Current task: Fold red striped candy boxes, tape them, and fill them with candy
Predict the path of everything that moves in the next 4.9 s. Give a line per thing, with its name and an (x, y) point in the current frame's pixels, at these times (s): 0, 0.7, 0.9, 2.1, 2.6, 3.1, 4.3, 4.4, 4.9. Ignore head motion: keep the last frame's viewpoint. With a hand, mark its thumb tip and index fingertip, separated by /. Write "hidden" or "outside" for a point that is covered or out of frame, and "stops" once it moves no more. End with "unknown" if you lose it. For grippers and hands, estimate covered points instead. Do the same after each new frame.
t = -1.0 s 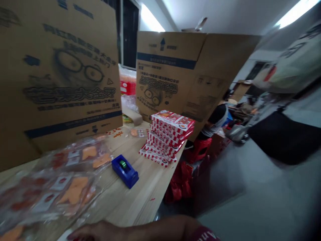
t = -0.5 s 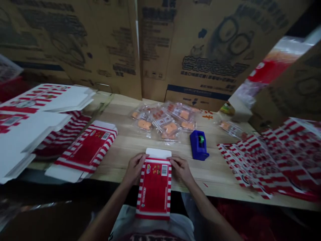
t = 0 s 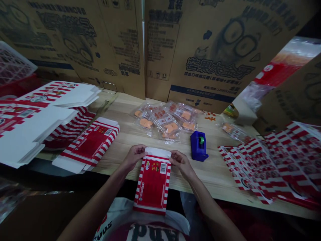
red striped candy box: (153, 183) (153, 184) (152, 184) (153, 189) (154, 185) (145, 177) (134, 191) (138, 193) (143, 171)
left hand: (149, 154)/(148, 152) (149, 156)/(147, 155) (149, 156)/(147, 155) (150, 163)/(150, 165) (148, 163)/(150, 161) (148, 148)/(147, 145) (160, 167)/(160, 167) (160, 169)/(161, 169) (125, 149)/(123, 147)
right hand: (170, 159)/(170, 156) (169, 158)/(169, 159) (167, 160)/(165, 158) (167, 168)/(166, 167) (207, 151)/(207, 151) (205, 157)/(203, 157) (159, 176)/(162, 172) (161, 181)/(160, 177) (163, 129)/(159, 130)

